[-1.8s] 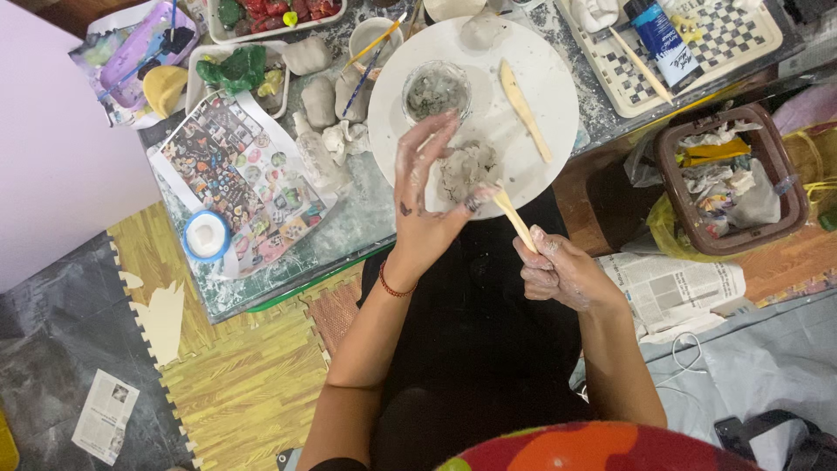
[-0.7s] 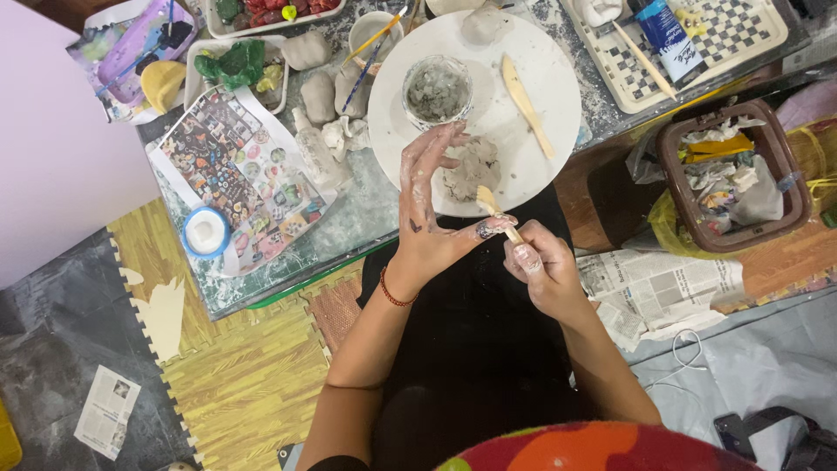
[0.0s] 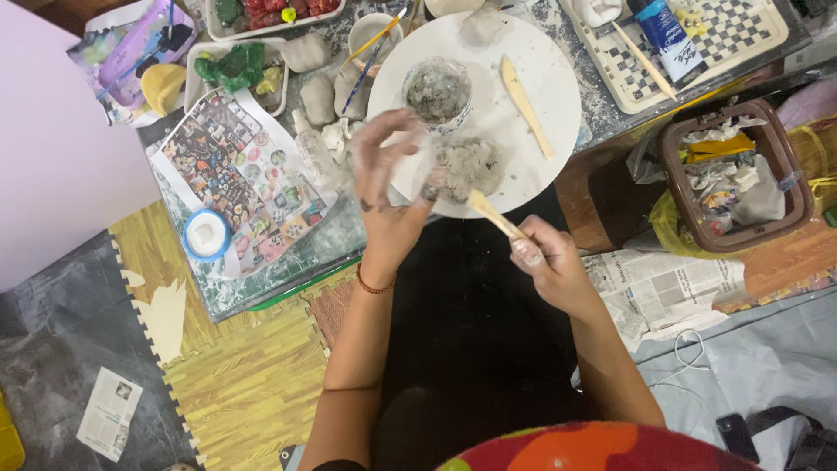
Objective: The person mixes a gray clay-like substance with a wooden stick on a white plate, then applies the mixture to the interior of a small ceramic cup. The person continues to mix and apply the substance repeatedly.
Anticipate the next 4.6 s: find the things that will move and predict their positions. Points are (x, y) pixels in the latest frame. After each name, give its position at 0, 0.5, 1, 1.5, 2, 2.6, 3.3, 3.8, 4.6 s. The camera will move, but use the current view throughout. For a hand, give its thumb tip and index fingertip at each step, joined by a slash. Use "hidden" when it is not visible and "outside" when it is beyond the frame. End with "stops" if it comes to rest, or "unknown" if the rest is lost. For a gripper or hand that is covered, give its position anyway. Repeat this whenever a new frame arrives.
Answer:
wooden sculpting stick: (505, 225) (556, 198) (549, 199) (541, 200) (540, 200) (541, 201) (544, 198) (561, 182) (514, 241)
small patterned ceramic cup: (438, 93) (438, 93) (438, 93) (438, 93) (438, 93) (438, 93) (438, 93) (436, 90) (477, 228)
rough mound of wet gray clay: (469, 169) (475, 167) (476, 168) (476, 170) (473, 167) (423, 159) stops
left hand: (443, 173)/(425, 139) (464, 188)/(465, 175) (473, 196)/(460, 185) (473, 209)/(461, 158) (448, 199)/(454, 169) (443, 209)/(451, 193) (465, 218)/(435, 184) (473, 115)/(374, 27) (505, 272)/(483, 170)
right hand: (518, 244)/(521, 255) (563, 215)/(561, 228) (555, 215)/(556, 229) (551, 217)/(554, 232) (546, 215)/(549, 228) (550, 217)/(554, 231) (555, 207)/(543, 232) (576, 205)/(579, 191) (511, 256)/(521, 242)

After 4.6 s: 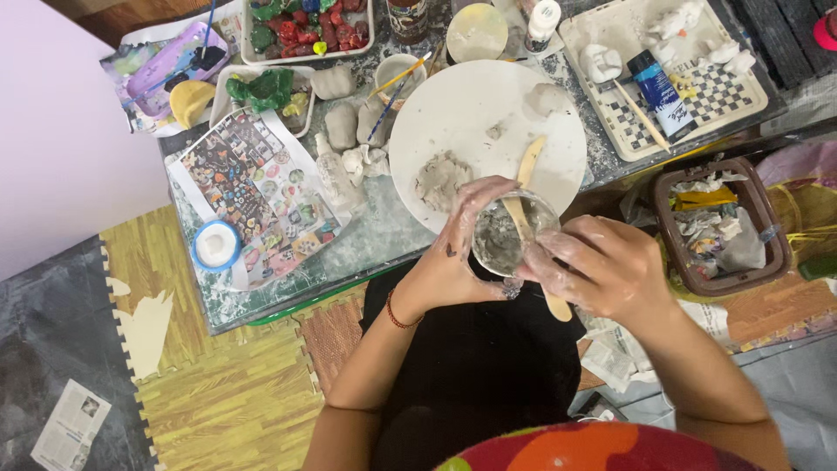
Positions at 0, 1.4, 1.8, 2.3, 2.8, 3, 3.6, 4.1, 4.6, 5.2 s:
wooden sculpting stick: (534, 254) (630, 240) (576, 259) (568, 269) (576, 223) (596, 225) (600, 240) (579, 254) (608, 241) (641, 247)
small patterned ceramic cup: (510, 233) (540, 237) (539, 246) (529, 214) (524, 202) (529, 213) (536, 232) (538, 236) (558, 236) (550, 234)
left hand: (520, 285)/(509, 187) (546, 282)/(532, 202) (545, 287)/(539, 213) (544, 241)/(523, 184) (535, 224)/(523, 178) (546, 237)/(516, 181) (544, 271)/(530, 202) (547, 273)/(537, 208) (568, 270)/(558, 208) (561, 273)/(548, 198)
right hand: (529, 268)/(541, 254) (651, 229)/(639, 228) (559, 256)/(565, 247) (568, 250)/(554, 257) (597, 204)/(579, 219) (618, 205)/(604, 214) (587, 224)/(589, 221) (574, 242)/(573, 249) (624, 223)/(606, 237) (658, 235)/(641, 238)

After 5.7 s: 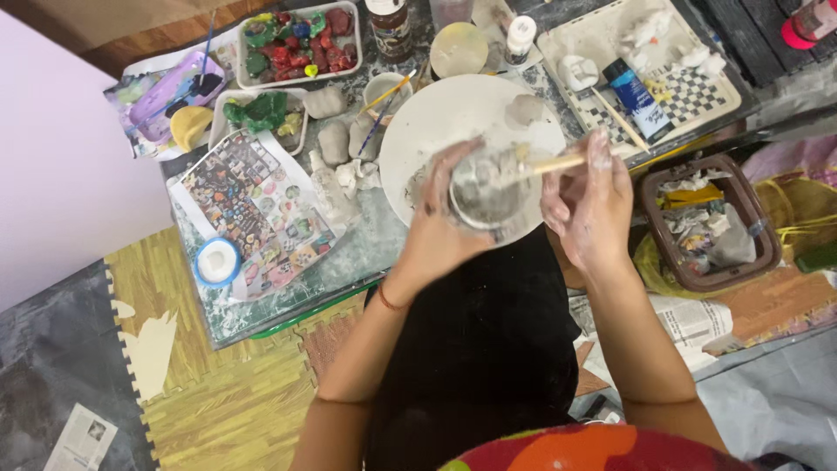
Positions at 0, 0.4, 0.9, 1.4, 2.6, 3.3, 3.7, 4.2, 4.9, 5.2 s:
wooden sculpting stick: (569, 160) (535, 130) (484, 171) (487, 170) (481, 184) (491, 187) (512, 192) (537, 203) stops
small patterned ceramic cup: (489, 188) (428, 101) (416, 127) stops
rough mound of wet gray clay: (418, 190) (418, 190) (418, 190) (426, 183) (431, 185) (440, 197) (449, 205) (473, 215) stops
left hand: (509, 240)/(472, 148) (456, 136)/(421, 54) (420, 113)/(388, 69) (454, 192)/(452, 150) (439, 180)/(429, 144) (439, 193)/(441, 166) (448, 199)/(456, 165) (469, 224)/(474, 177) (477, 238)/(469, 176) (474, 242)/(466, 168)
right hand: (608, 138)/(575, 158) (572, 113)/(544, 128) (499, 151)/(496, 169) (493, 155)/(498, 166) (484, 169)/(487, 180) (493, 173)/(498, 182) (516, 174)/(522, 187) (548, 193)/(552, 199) (556, 202)/(558, 207) (557, 200)/(557, 206)

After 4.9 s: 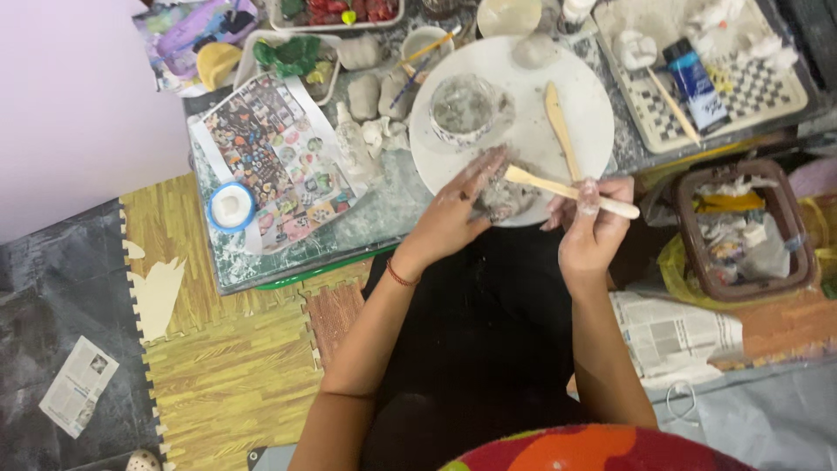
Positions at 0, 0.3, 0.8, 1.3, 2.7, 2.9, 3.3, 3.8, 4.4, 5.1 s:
wooden sculpting stick: (572, 192) (573, 191) (571, 168) (580, 170) (585, 211) (599, 213) (579, 195) (656, 190) (601, 168) (583, 152)
small patterned ceramic cup: (462, 109) (462, 109) (462, 109) (466, 111) (469, 103) (469, 103) (484, 134) (506, 171) (479, 153) (473, 123)
left hand: (501, 217)/(503, 150) (498, 220)/(501, 142) (451, 159)/(438, 146) (482, 149)/(423, 85) (507, 209)/(463, 144) (472, 169)/(429, 120) (494, 173)/(472, 93) (517, 228)/(506, 124) (506, 199)/(461, 110) (502, 150)/(456, 89)
right hand: (591, 186)/(591, 192) (592, 184)/(590, 191) (585, 165)/(592, 169) (609, 156)/(605, 174) (597, 206)/(603, 215) (612, 208)/(617, 217) (582, 209)/(592, 200) (675, 189)/(696, 196) (611, 223)/(592, 191) (592, 166)/(578, 173)

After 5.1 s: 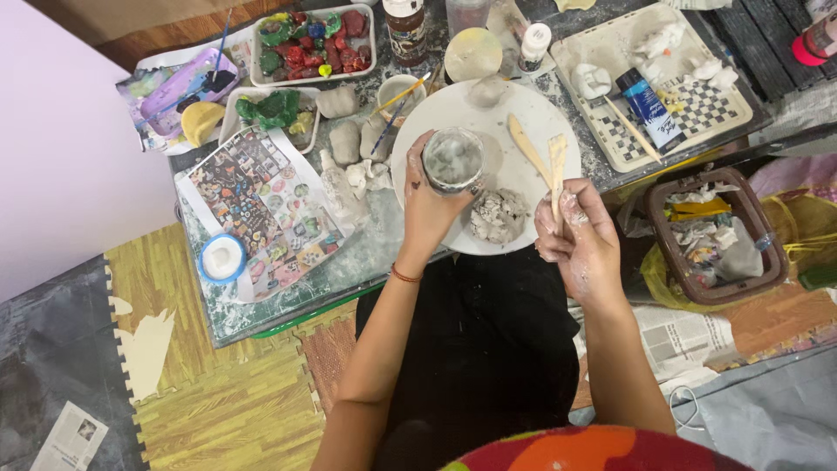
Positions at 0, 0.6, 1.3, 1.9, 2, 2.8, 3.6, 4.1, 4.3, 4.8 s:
wooden sculpting stick: (557, 183) (532, 216) (538, 218) (540, 233) (544, 220) (524, 217) (569, 212) (557, 202) (555, 197) (548, 202)
left hand: (481, 184)/(432, 131) (521, 201)/(471, 125) (501, 204)/(484, 121) (498, 188)/(472, 128) (491, 188)/(466, 138) (515, 197)/(488, 150) (489, 208)/(485, 200) (497, 211)/(491, 204) (505, 215)/(511, 185) (492, 231)/(503, 209)
right hand: (567, 196)/(555, 203) (543, 223)/(542, 218) (552, 227)/(548, 223) (552, 235)/(543, 234) (551, 228)/(547, 223) (532, 232)/(534, 223) (574, 224)/(576, 221) (561, 215)/(562, 211) (558, 211)/(558, 207) (551, 217)/(554, 213)

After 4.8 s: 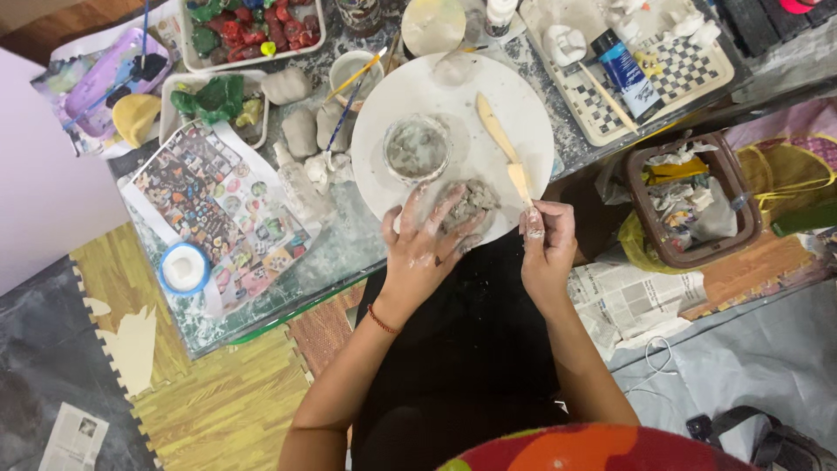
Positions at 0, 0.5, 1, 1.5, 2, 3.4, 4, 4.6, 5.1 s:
wooden sculpting stick: (527, 199) (496, 201) (490, 214) (494, 219) (510, 229) (529, 219) (541, 219) (544, 207) (532, 231)
small patterned ceramic cup: (416, 148) (416, 148) (416, 148) (416, 148) (416, 148) (416, 148) (416, 148) (421, 155) (430, 231)
round white turntable plate: (452, 149) (452, 149) (451, 158) (457, 172) (457, 172) (460, 177) (458, 171) stops
rough mound of wet gray clay: (467, 208) (455, 219) (444, 222) (452, 234) (452, 234) (452, 234) (452, 234) (452, 234) hidden
left hand: (469, 235)/(478, 215) (452, 253)/(468, 227) (445, 242)/(438, 209) (421, 234)/(418, 225) (463, 268)/(411, 215) (466, 264)/(417, 203) (421, 246)/(416, 214) (454, 175)/(374, 112) (467, 262)/(423, 189)
right hand: (531, 216)/(534, 209) (501, 217)/(503, 211) (499, 231)/(498, 224) (499, 233)/(492, 217) (514, 241)/(506, 227) (532, 222)/(531, 220) (547, 213)/(551, 211) (566, 197)/(554, 207) (521, 234)/(527, 221)

